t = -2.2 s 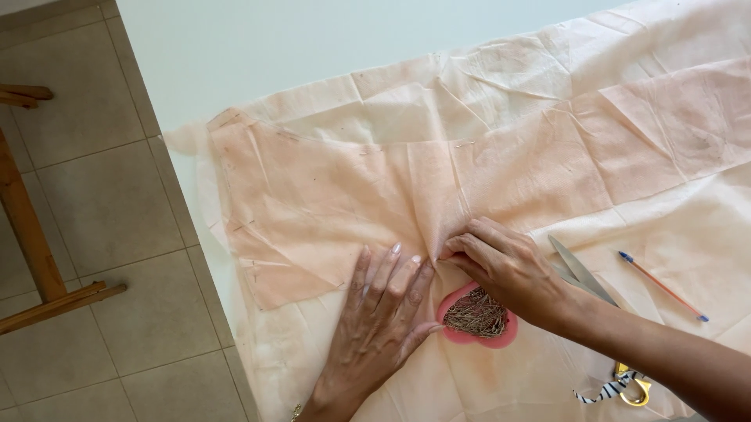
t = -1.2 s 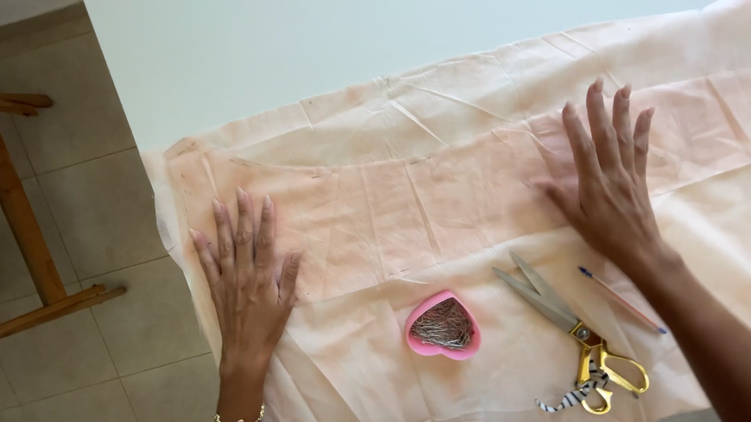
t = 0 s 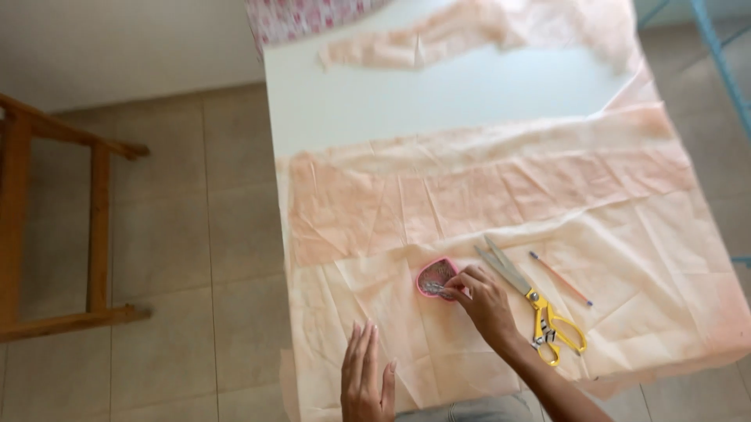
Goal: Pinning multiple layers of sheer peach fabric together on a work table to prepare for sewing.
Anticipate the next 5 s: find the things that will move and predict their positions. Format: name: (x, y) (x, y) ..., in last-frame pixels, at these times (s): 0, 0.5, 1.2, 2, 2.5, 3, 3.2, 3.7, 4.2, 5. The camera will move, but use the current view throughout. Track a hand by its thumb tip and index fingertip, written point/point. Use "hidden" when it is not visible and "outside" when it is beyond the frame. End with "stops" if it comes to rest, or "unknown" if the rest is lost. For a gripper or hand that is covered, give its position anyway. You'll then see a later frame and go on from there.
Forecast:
metal straight pin: (442, 288) (445, 286) (446, 282) hidden hidden hidden hidden (477, 222) (477, 228) (477, 228)
left hand: (390, 355)/(377, 325) (446, 288)/(448, 279) (451, 280)/(449, 275) (421, 242)/(416, 225) (368, 197)/(354, 171) (384, 204)/(373, 175) (445, 237)/(462, 216) (468, 255)/(475, 219) stops
right hand: (444, 286)/(449, 285) (453, 290)/(457, 288) (459, 285)/(462, 280) (558, 219)/(557, 225) (639, 163)/(646, 165) unknown

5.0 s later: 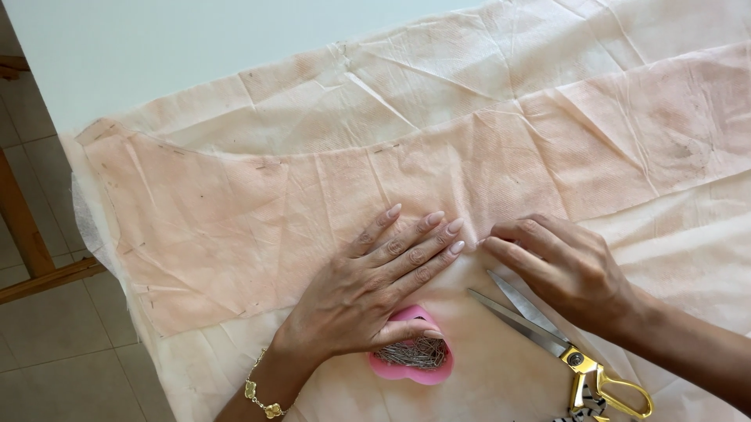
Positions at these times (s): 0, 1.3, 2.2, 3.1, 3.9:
left hand: (444, 329)/(462, 243) (247, 251)/(204, 191) (244, 249)/(196, 192) (410, 375)/(410, 357) (412, 379)/(413, 383)
right hand: (504, 251)/(487, 242) (626, 197)/(648, 118) (419, 354)/(424, 350) (429, 367)/(427, 368) (460, 363)/(442, 360)

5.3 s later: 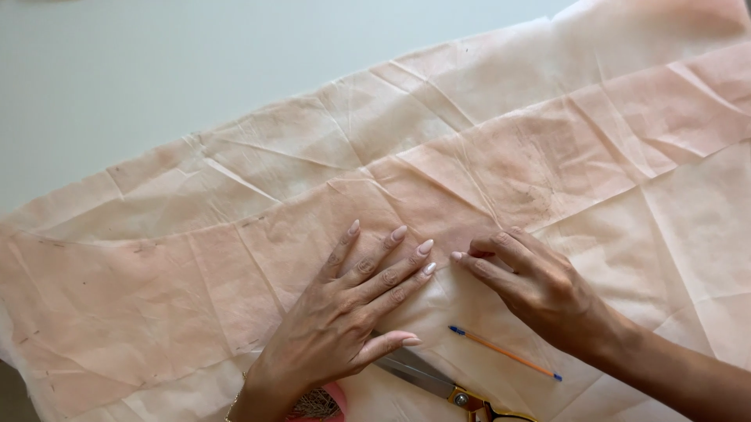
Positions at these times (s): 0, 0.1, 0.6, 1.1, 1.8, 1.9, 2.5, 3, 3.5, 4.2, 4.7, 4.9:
metal straight pin: hidden hidden hidden hidden hidden hidden hidden hidden hidden (314, 421) outside outside
left hand: (421, 340)/(437, 266) (421, 339)/(435, 265) (425, 340)/(441, 266) (427, 344)/(443, 271) (221, 300)/(197, 244) (222, 301)/(197, 244) (163, 342)/(113, 294) (167, 335)/(99, 298) (164, 331)/(88, 299) (156, 338)/(84, 301) stops
right hand: (484, 270)/(459, 256) (482, 270)/(456, 255) (476, 267)/(451, 250) (472, 277)/(451, 263) (607, 191)/(632, 115) (607, 190)/(632, 115) (561, 149)/(587, 72) (316, 420)/(315, 410) (315, 410)/(316, 407) (324, 419)/(317, 407) outside outside

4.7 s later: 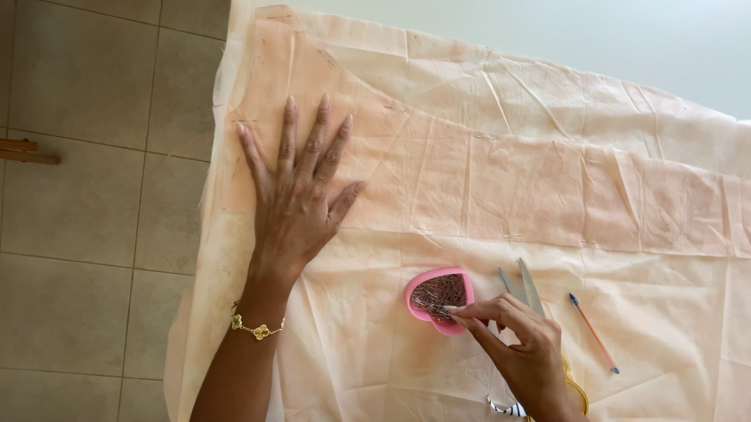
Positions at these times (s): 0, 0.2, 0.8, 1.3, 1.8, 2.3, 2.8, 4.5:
metal straight pin: (447, 309) (455, 308) (484, 292) (538, 284) (629, 192) (587, 157) (596, 155) (586, 148)
left hand: (370, 180)/(351, 116) (371, 181)/(352, 115) (430, 234)/(424, 211) (554, 276)/(542, 279) (578, 200)/(595, 187) (576, 189)/(599, 152) (579, 189)/(599, 145) (367, 131)/(340, 69)
right hand: (461, 316)/(458, 317) (467, 312)/(462, 311) (493, 294)/(493, 292) (559, 282)/(559, 279) (638, 191)/(646, 191) (617, 157)/(620, 161) (630, 150)/(620, 150) unknown

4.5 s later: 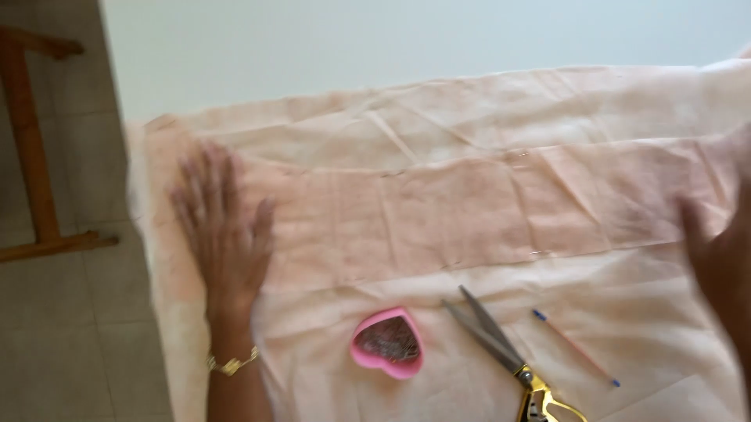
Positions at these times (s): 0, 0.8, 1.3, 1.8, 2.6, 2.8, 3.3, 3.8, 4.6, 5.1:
metal straight pin: hidden hidden (380, 365) (382, 346) (528, 329) (568, 324) (677, 312) (686, 310) (709, 284) (711, 176)
metal straight pin: hidden hidden hidden hidden hidden hidden hidden (651, 314) (684, 300) (689, 299)
left hand: (272, 200)/(228, 154) (269, 196)/(214, 155) (257, 201)/(206, 157) (258, 200)/(206, 158) (262, 195)/(212, 150) (304, 235)/(288, 200) (681, 313)/(670, 310) (677, 307)/(680, 311) (723, 280)/(716, 283) (655, 213)/(660, 194)

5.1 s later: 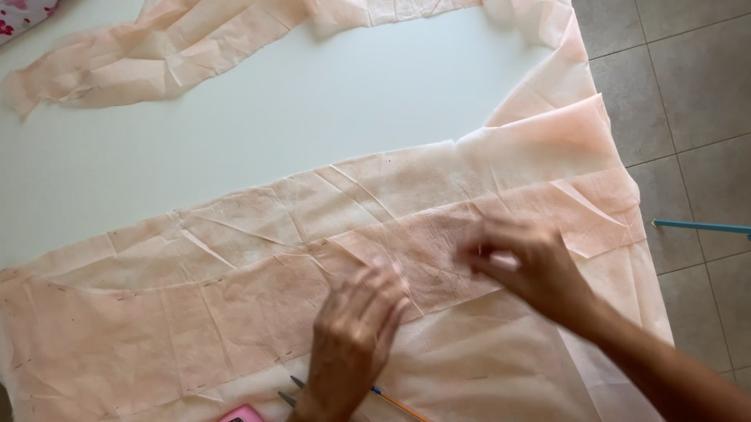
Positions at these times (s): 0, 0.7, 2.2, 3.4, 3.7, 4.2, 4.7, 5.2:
metal straight pin: (459, 257) (424, 218) (409, 231) stops
metal straight pin: (468, 376) (475, 375) hidden outside (469, 421) (449, 306) (454, 306) (463, 306)
left hand: (413, 301)/(410, 284) (414, 298)/(408, 237) (107, 316)/(77, 280) outside (462, 419)/outside (454, 363)/(439, 311) stops
right hand: (456, 266)/(462, 267) (441, 210)/(441, 221) (564, 212)/(579, 147) outside outside/(477, 420) (469, 305)/(458, 305) (474, 310)/(471, 310) (477, 309)/(473, 311)

